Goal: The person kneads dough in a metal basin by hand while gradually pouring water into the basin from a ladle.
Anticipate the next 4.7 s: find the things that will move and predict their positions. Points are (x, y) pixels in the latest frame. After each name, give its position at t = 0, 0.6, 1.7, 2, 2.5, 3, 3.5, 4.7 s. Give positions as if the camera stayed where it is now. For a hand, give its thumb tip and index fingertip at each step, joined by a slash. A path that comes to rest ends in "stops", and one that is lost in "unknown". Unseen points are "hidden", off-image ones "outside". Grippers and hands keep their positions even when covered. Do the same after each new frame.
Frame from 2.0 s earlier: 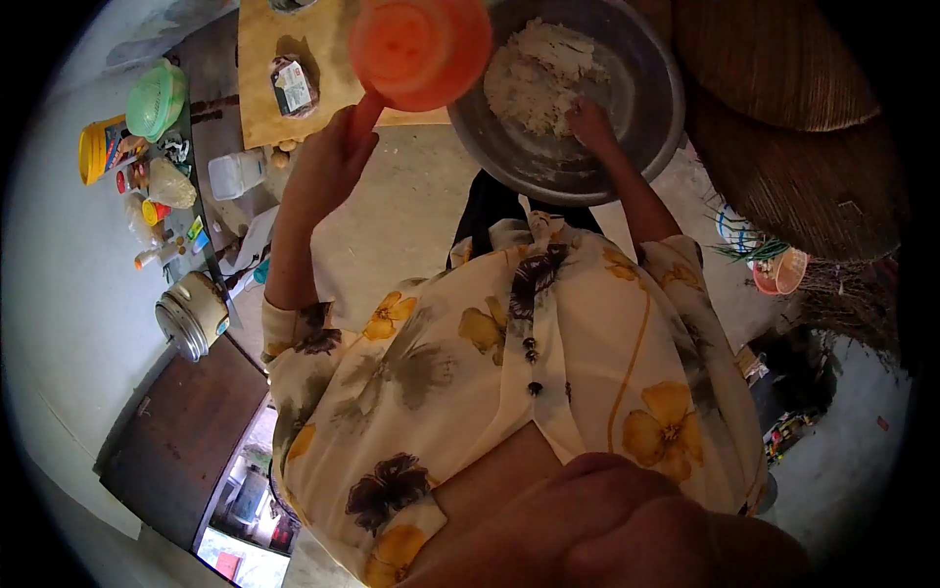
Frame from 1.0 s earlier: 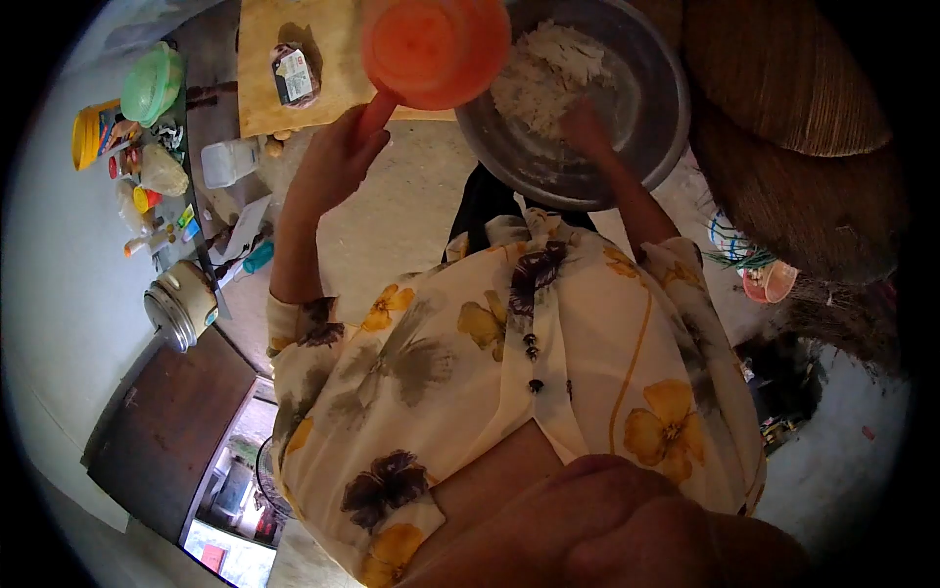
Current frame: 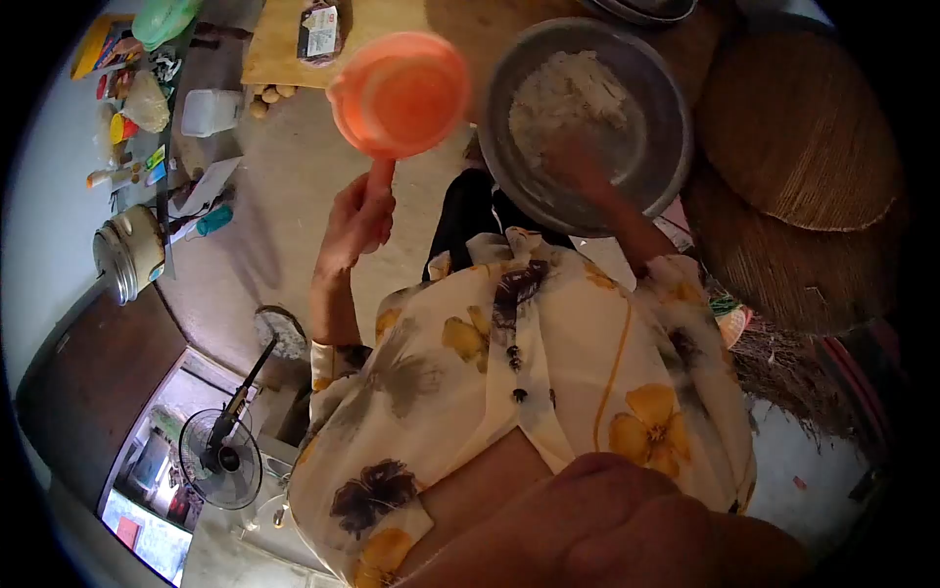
orange plastic ladle: (399, 97) (409, 30) (384, 5) stops
lump of flour dough: (566, 106) (568, 102) (563, 108) (574, 99) (549, 117) (545, 113) (559, 117) (545, 118)
left hand: (388, 185)/(393, 190) (418, 97)/(420, 105) (500, 89)/(488, 68) stops
right hand: (551, 149)/(550, 137) (555, 124)/(552, 102) (550, 175)/(543, 149) (529, 116)/(535, 105) (536, 123)/(536, 108) (522, 89)/(534, 76) (575, 127)/(586, 117) (515, 133)/(518, 105)

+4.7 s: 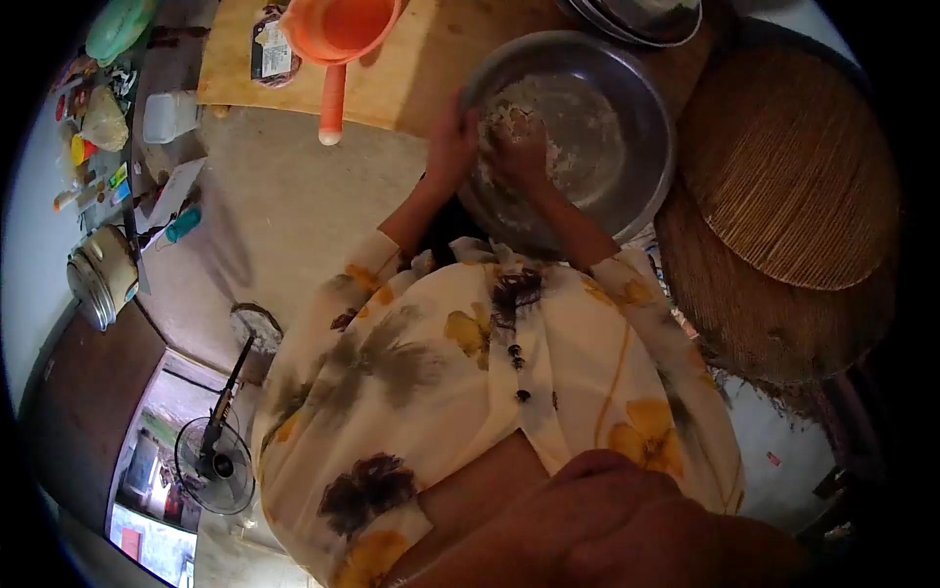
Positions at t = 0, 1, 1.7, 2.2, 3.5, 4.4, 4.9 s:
lump of flour dough: (517, 135) (526, 126) (530, 123) (531, 126) (544, 142) (572, 144) (565, 118)
left hand: (475, 113)/(465, 90) (473, 106)/(464, 80) (477, 111)/(464, 88) (474, 111)/(462, 86) (484, 94)/(478, 78) stops
right hand: (484, 152)/(488, 122) (513, 139)/(529, 117) (511, 156)/(519, 134) (509, 119)/(529, 104) (491, 118)/(494, 110) (591, 122)/(595, 120) (615, 122)/(617, 122)

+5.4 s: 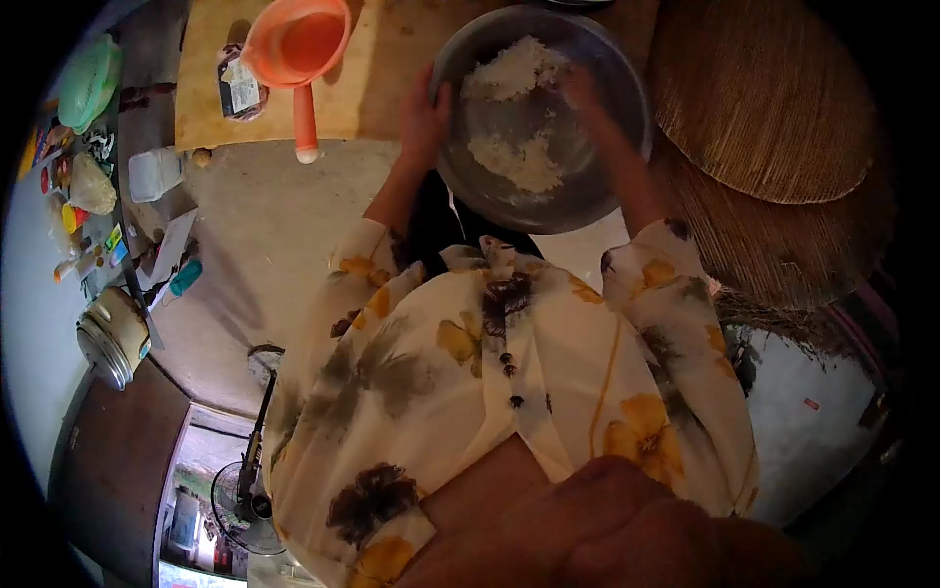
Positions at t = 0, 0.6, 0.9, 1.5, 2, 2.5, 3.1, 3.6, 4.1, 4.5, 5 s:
lump of flour dough: (517, 73) (509, 77) (509, 78) (503, 81) (497, 87) (502, 89) (502, 96) (503, 95) (514, 92) (530, 121) (505, 110)
right hand: (561, 68)/(556, 72) (576, 103)/(567, 101) (558, 136)/(550, 132) (496, 148)/(495, 150) (524, 174)/(529, 166) (526, 197)/(512, 184) (528, 128)/(529, 123) (519, 151)/(528, 149) (517, 105)/(519, 86) (531, 123)/(545, 110) (499, 79)/(512, 66)

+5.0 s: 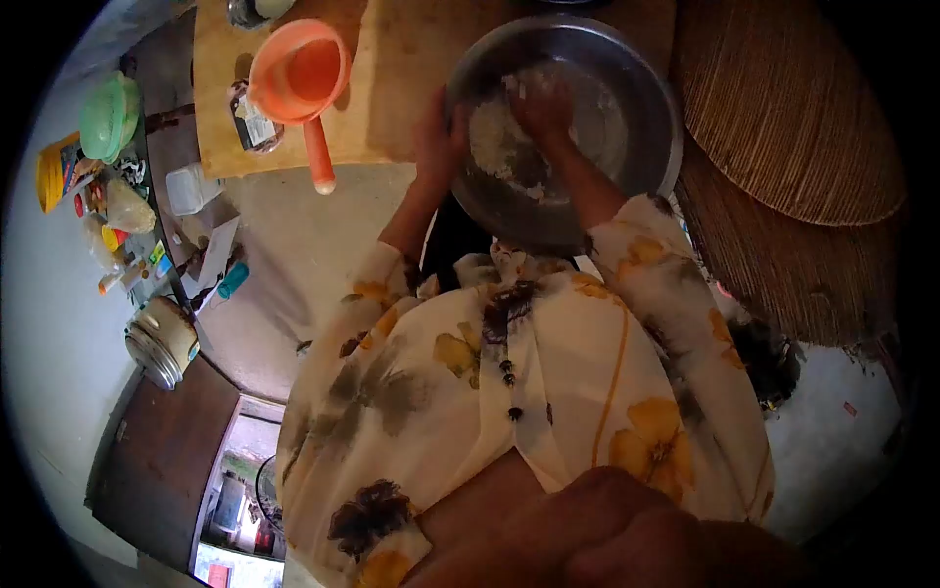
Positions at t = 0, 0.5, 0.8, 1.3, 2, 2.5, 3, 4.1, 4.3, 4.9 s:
orange plastic ladle: (300, 73) (300, 73) (300, 73) (300, 73) (300, 73) (295, 80) (382, 111) (415, 102) (413, 101) (423, 99)
lump of flour dough: (520, 121) (529, 140) (517, 140) (530, 121) (544, 123) stops
left hand: (461, 107)/(446, 90) (459, 106)/(443, 86) (464, 103)/(448, 82) (464, 108)/(445, 86) (408, 115)/(379, 93) (321, 135)/(325, 138) (353, 220)/(350, 200) (386, 210)/(366, 177) (383, 211)/(364, 178) (394, 206)/(371, 166)
right hand: (510, 88)/(522, 72) (523, 151)/(537, 126) (506, 133)/(521, 111) (530, 104)/(542, 79) (514, 130)/(518, 112) (505, 138)/(507, 116) (521, 145)/(522, 128) (521, 145)/(522, 134) stops

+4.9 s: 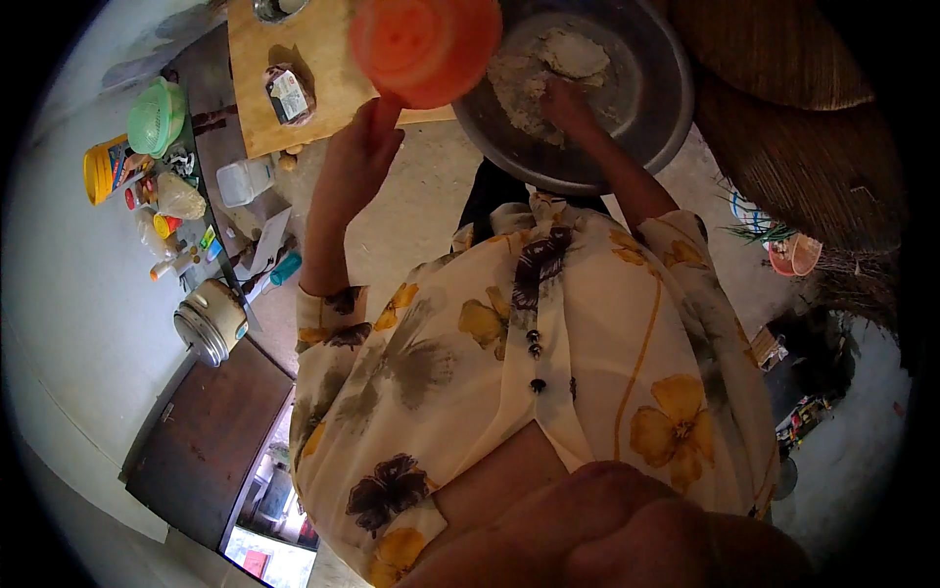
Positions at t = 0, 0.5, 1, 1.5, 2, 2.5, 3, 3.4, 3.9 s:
orange plastic ladle: (425, 46) (421, 44) (400, 57) (379, 90) (378, 100) (378, 97) (392, 89) (395, 93) (400, 96)
left hand: (400, 131)/(380, 101) (397, 129)/(378, 99) (397, 145)/(390, 127) (391, 177)/(390, 162) (390, 185)/(390, 172) (387, 183)/(385, 165) (400, 172)/(400, 157) (401, 178)/(402, 164) (404, 185)/(406, 170)
right hand: (541, 95)/(544, 88) (543, 95)/(547, 89) (511, 67)/(510, 52) (525, 123)/(515, 94) (514, 85)/(510, 70) (532, 87)/(526, 72) (529, 119)/(517, 103) (493, 92)/(484, 75) (524, 101)/(523, 89)

